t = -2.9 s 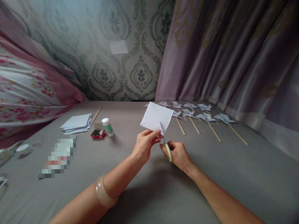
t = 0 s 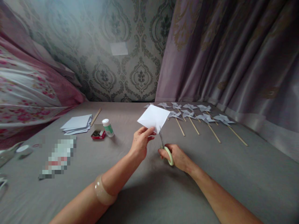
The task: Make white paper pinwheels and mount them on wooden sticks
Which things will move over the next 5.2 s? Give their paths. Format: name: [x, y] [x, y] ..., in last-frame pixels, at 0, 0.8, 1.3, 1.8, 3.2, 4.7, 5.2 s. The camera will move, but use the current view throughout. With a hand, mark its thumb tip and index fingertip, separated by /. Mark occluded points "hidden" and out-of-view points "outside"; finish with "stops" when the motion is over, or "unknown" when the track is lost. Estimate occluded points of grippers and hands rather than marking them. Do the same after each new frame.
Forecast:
white paper square: [154, 118] [164, 129] [166, 126] [151, 113] [154, 116] [158, 117] [158, 118]
green-handled scissors: [164, 147] [183, 131] [186, 133] [170, 140] [164, 146] [165, 144] [166, 144]
left hand: [156, 128]/[154, 129] [156, 132]/[155, 133] [169, 139]/[166, 138] [155, 125]/[151, 127] [158, 128]/[156, 128] [162, 130]/[160, 131] [162, 130]/[159, 131]
right hand: [158, 151]/[163, 158] [172, 135]/[178, 140] [174, 135]/[176, 140] [164, 140]/[166, 150] [156, 149]/[165, 157] [158, 148]/[166, 155] [158, 147]/[166, 155]

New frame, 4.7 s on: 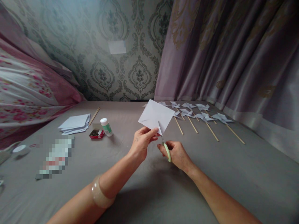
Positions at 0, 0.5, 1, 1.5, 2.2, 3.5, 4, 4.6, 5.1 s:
white paper square: [156, 116] [156, 117] [156, 117] [156, 118] [154, 116] [137, 128] [137, 128] [141, 129] [153, 135]
green-handled scissors: [164, 142] [164, 143] [164, 142] [164, 142] [163, 146] [233, 166] [239, 169] [249, 175] [249, 175]
left hand: [161, 129]/[158, 130] [160, 129]/[158, 130] [160, 129]/[158, 130] [161, 129]/[158, 130] [158, 127]/[156, 128] [142, 136]/[139, 138] [142, 137]/[139, 139] [145, 139]/[143, 141] [146, 139]/[146, 141]
right hand: [157, 146]/[164, 153] [157, 146]/[165, 153] [158, 146]/[165, 153] [158, 145]/[165, 154] [157, 150]/[163, 155] [227, 170]/[246, 181] unknown

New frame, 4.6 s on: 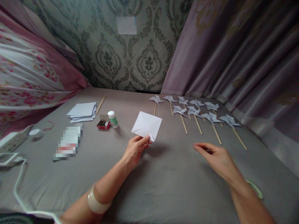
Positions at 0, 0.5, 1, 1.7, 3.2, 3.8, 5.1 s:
white paper square: [147, 126] [158, 133] [164, 139] [163, 137] [160, 137] stops
green and white glue stick: [113, 119] [113, 119] [113, 119] [113, 119] [111, 118] [132, 120] [177, 131]
left hand: [151, 137]/[149, 138] [153, 137]/[151, 138] [157, 148]/[160, 145] [159, 152]/[161, 145] [117, 119]/[109, 117] [135, 122]/[132, 120] [157, 142]/[160, 143]
right hand: [196, 148]/[194, 148] [164, 136]/[164, 139] [172, 139]/[171, 140] [171, 138]/[169, 138] [164, 142]/[162, 139] [165, 140]/[163, 139] [179, 131]/[179, 130]

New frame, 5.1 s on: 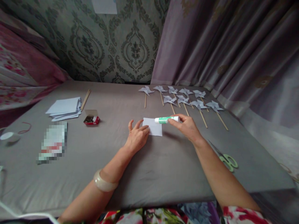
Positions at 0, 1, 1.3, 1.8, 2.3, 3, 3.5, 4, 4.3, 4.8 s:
green and white glue stick: [167, 119] [154, 118] [154, 118] [155, 119] stops
right hand: [168, 119]/[169, 119] [151, 120]/[155, 121] [150, 121]/[153, 122] [152, 121]/[154, 124] [152, 122]/[155, 124] [153, 122]/[156, 124] [152, 122]/[155, 124] stops

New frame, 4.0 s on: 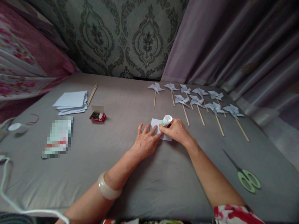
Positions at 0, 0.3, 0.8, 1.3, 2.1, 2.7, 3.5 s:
green and white glue stick: [166, 122] [166, 122] [166, 123] [166, 122] [167, 122] [179, 114] [179, 104]
left hand: [158, 139]/[164, 133] [158, 139]/[164, 133] [158, 139]/[164, 134] [158, 139]/[164, 134] [158, 139]/[163, 134] [158, 139]/[163, 135] [186, 113]/[183, 107]
right hand: [161, 125]/[164, 128] [161, 125]/[163, 127] [161, 126]/[163, 128] [161, 125]/[163, 127] [161, 125]/[163, 126] [172, 114]/[173, 117] [190, 106]/[181, 106]

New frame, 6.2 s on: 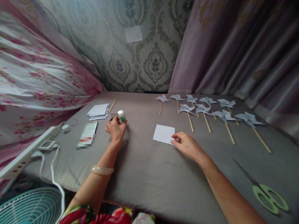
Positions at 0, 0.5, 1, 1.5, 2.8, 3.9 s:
left hand: [126, 121]/[121, 118] [155, 133]/[154, 132] [158, 137]/[159, 136] [159, 139]/[161, 134] [161, 144]/[161, 145] [161, 144]/[161, 146]
right hand: [172, 141]/[171, 139] [172, 145]/[171, 141] [177, 141]/[172, 140] [179, 135]/[173, 133] [164, 145]/[164, 148] [164, 140]/[165, 144]

